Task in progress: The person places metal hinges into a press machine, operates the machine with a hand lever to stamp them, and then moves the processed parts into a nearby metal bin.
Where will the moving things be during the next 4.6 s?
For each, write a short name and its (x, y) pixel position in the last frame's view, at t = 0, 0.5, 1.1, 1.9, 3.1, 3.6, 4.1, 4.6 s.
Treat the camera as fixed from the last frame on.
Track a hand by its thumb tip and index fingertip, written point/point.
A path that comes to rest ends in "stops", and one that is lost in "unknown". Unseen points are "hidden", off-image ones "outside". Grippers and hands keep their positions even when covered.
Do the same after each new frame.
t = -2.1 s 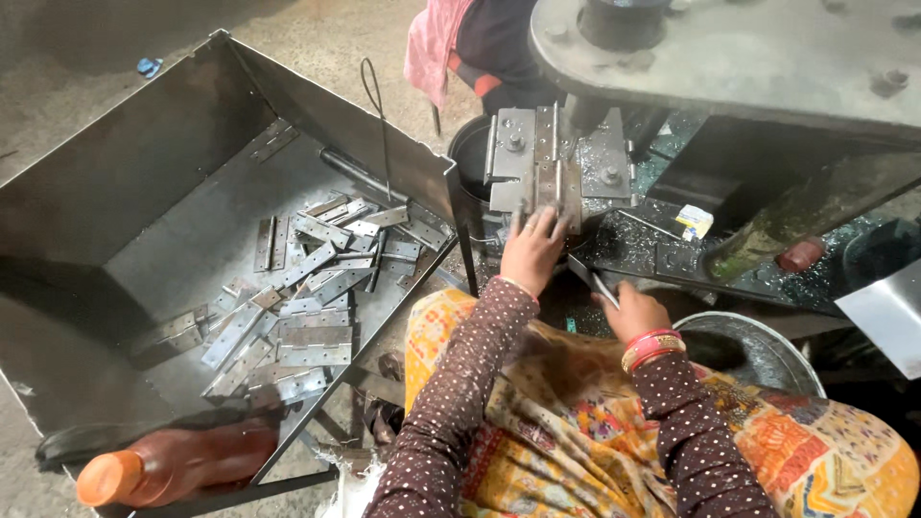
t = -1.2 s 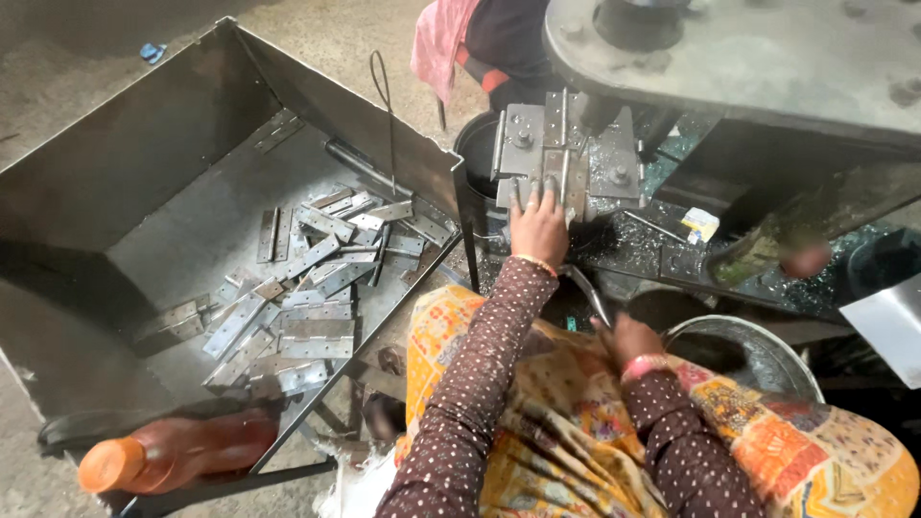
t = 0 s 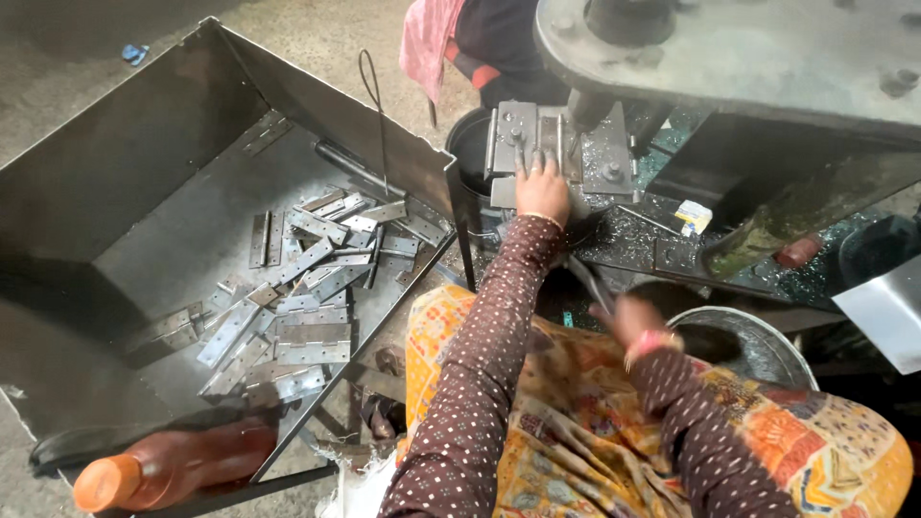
steel hinge: (558, 147) (556, 142) (550, 139) (553, 172) (537, 207) (561, 187) (559, 169) (560, 168)
left hand: (560, 184)/(555, 168) (555, 182)/(552, 177) (551, 175)/(545, 166) (550, 219)/(551, 208) (541, 245)/(529, 217) (565, 219)/(555, 196) (558, 202)/(553, 184) (556, 211)/(554, 196)
right hand: (595, 305)/(616, 311) (595, 298)/(620, 304) (590, 290)/(612, 294) (614, 248)/(632, 249) (608, 269)/(622, 274) (586, 308)/(613, 297) (598, 303)/(616, 296) (592, 318)/(612, 316)

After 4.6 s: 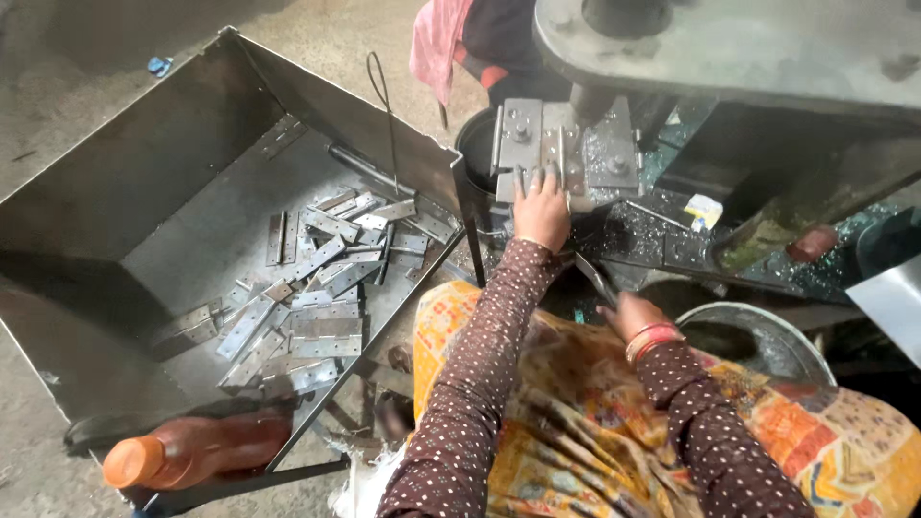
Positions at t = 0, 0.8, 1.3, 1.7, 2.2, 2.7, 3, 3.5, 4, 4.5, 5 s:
metal press lever handle: (599, 282) (606, 267) (611, 285) (624, 273) (622, 271) (613, 279) (609, 282) (602, 281) (600, 286) (603, 280) (604, 267)
steel hinge: (561, 158) (561, 134) (564, 126) (564, 126) (564, 126) (564, 126) (564, 126) (560, 129) (567, 107) (564, 100) hidden
steel hinge: hidden hidden hidden (302, 332) (303, 330) (340, 291) (532, 201) (562, 188) (565, 168) (563, 153) (562, 148)
left hand: (559, 200)/(558, 186) (562, 179)/(558, 171) (552, 190)/(550, 175) (363, 333)/(335, 315) (343, 328)/(326, 320) (351, 293)/(322, 281) (508, 213)/(495, 190) (576, 223)/(561, 208) (565, 202)/(557, 184) (570, 191)/(557, 179) (567, 190)/(558, 182)
right hand: (600, 308)/(621, 305) (604, 294)/(628, 292) (608, 308)/(633, 314) (618, 294)/(654, 302) (615, 291)/(650, 300) (608, 301)/(636, 300) (604, 303)/(633, 305) (596, 303)/(624, 305) (599, 313)/(623, 315) (605, 305)/(628, 307) (606, 294)/(629, 293)

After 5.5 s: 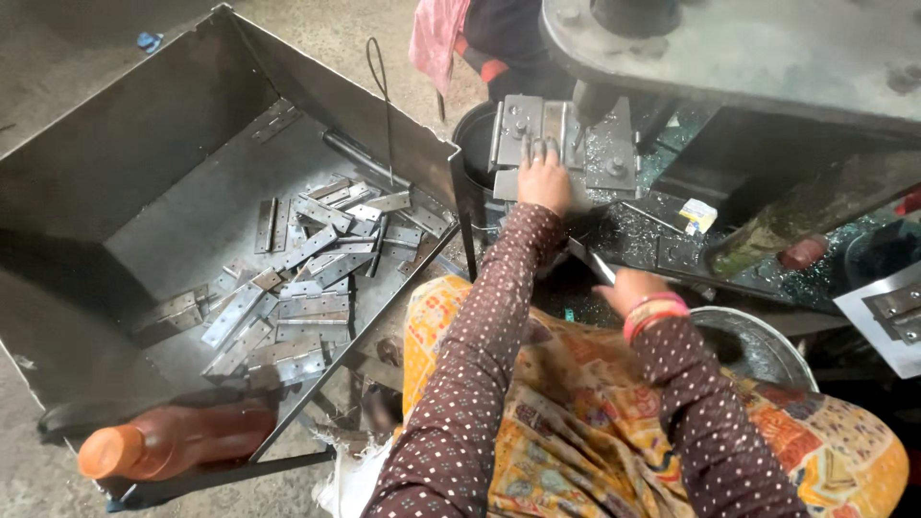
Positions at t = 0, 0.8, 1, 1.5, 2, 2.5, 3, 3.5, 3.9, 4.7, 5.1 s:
metal press lever handle: (597, 266) (598, 267) (605, 272) (603, 274) (601, 277) (591, 288) (590, 275) (597, 274) (591, 279) (593, 277) (592, 298)
steel hinge: (563, 131) (564, 177) (574, 211) (534, 177) (554, 184) (566, 177) (561, 177) (564, 171) (557, 150) (562, 154) (566, 148)
left hand: (565, 178)/(556, 163) (564, 227)/(556, 198) (561, 234)/(560, 216) (561, 189)/(563, 171) (561, 218)/(545, 192) (562, 205)/(557, 179) (564, 211)/(555, 192) (558, 201)/(556, 177) (564, 185)/(555, 177) (559, 194)/(553, 171) (569, 183)/(561, 172)
right hand: (597, 294)/(618, 294) (612, 255)/(634, 253) (618, 256)/(638, 253) (620, 258)/(641, 253) (614, 261)/(636, 256) (586, 305)/(615, 288) (591, 304)/(610, 299) (593, 300)/(612, 295) (593, 309)/(613, 307) (593, 304)/(614, 307) (593, 315)/(612, 319)

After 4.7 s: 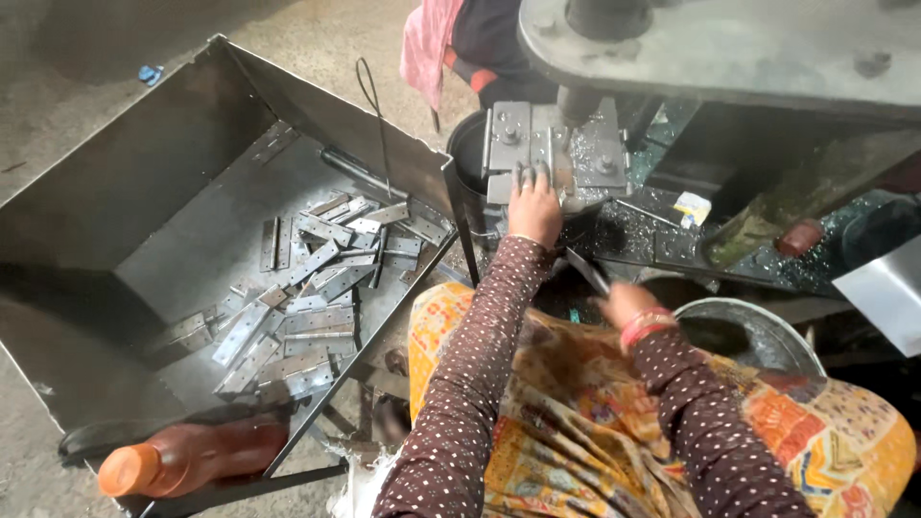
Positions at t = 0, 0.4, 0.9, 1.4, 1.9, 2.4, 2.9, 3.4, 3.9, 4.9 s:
metal press lever handle: (590, 275) (590, 295) (591, 279) (594, 271) (609, 289) (613, 267) (611, 272) (608, 278) (595, 281) (588, 286)
steel hinge: (551, 157) (555, 151) (553, 125) (552, 124) (550, 137) stops
steel hinge: hidden hidden hidden hidden hidden hidden (289, 303) (279, 314) (455, 182) (546, 206)
left hand: (550, 195)/(544, 174) (560, 184)/(552, 174) (554, 167)/(549, 163) (550, 168)/(546, 160) (491, 235)/(488, 207) (306, 336)/(290, 316) (307, 304)/(298, 292) (303, 329)/(304, 313) (440, 231)/(443, 205) (543, 243)/(537, 215)
right hand: (591, 301)/(612, 303) (592, 312)/(611, 316) (594, 300)/(613, 297) (595, 299)/(618, 303) (598, 305)/(627, 310) (616, 290)/(657, 294) (611, 293)/(651, 295) (604, 296)/(636, 297) (596, 305)/(623, 303) (589, 310)/(614, 306)

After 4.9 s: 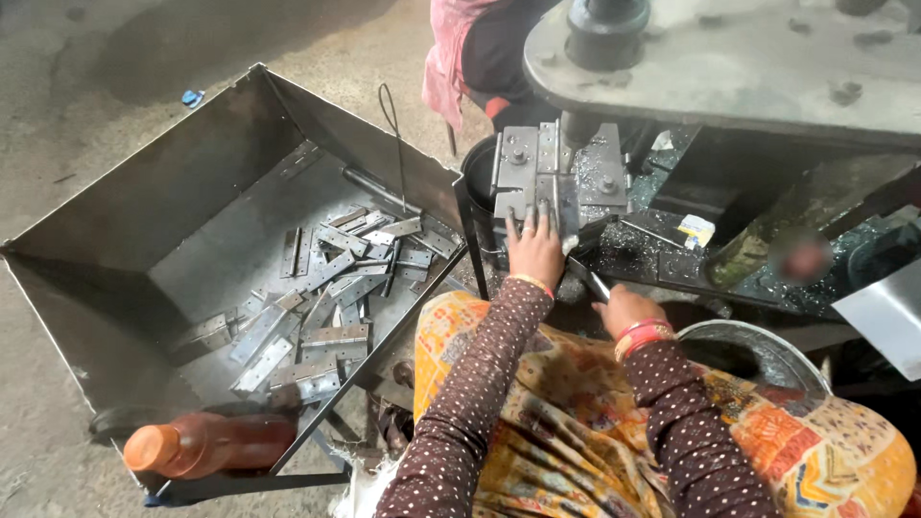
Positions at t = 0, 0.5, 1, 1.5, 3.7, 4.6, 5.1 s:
metal press lever handle: (594, 283) (595, 295) (595, 270) (593, 274) (609, 318) (611, 270) (612, 274)
steel hinge: (555, 147) (560, 134) (559, 125) hidden hidden hidden hidden
steel hinge: (555, 204) (561, 187) (558, 175) (557, 168) hidden (552, 198) (540, 189)
left hand: (552, 239)/(547, 213) (556, 222)/(553, 209) (561, 205)/(553, 190) (558, 200)/(551, 183) unknown
right hand: (595, 305)/(619, 302) (595, 318)/(616, 321) (599, 297)/(620, 296) (596, 299)/(617, 300) (614, 337)/(642, 338) (616, 287)/(642, 292) (616, 288)/(641, 291)

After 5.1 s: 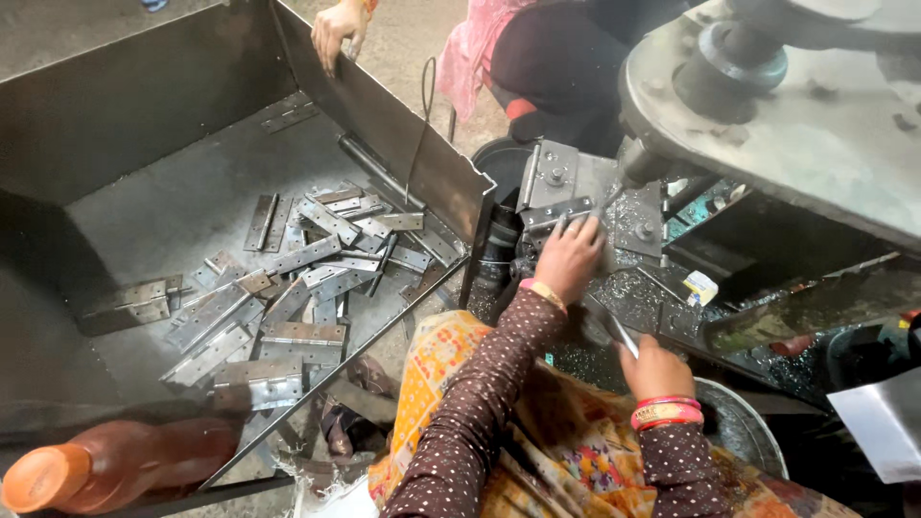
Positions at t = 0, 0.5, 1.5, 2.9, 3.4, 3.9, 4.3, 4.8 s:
metal press lever handle: (622, 334) (621, 331) (621, 335) (590, 323) (590, 323) (590, 323) (596, 332) (595, 337)
steel hinge: (558, 217) (566, 216) (585, 230) (569, 239) stops
left hand: (592, 250)/(598, 224) (568, 238)/(555, 215) (575, 249)/(565, 215) (480, 233)/(466, 215) (479, 238)/(463, 221) (480, 230)/(463, 219) (462, 236)/(438, 234) (462, 240)/(436, 232)

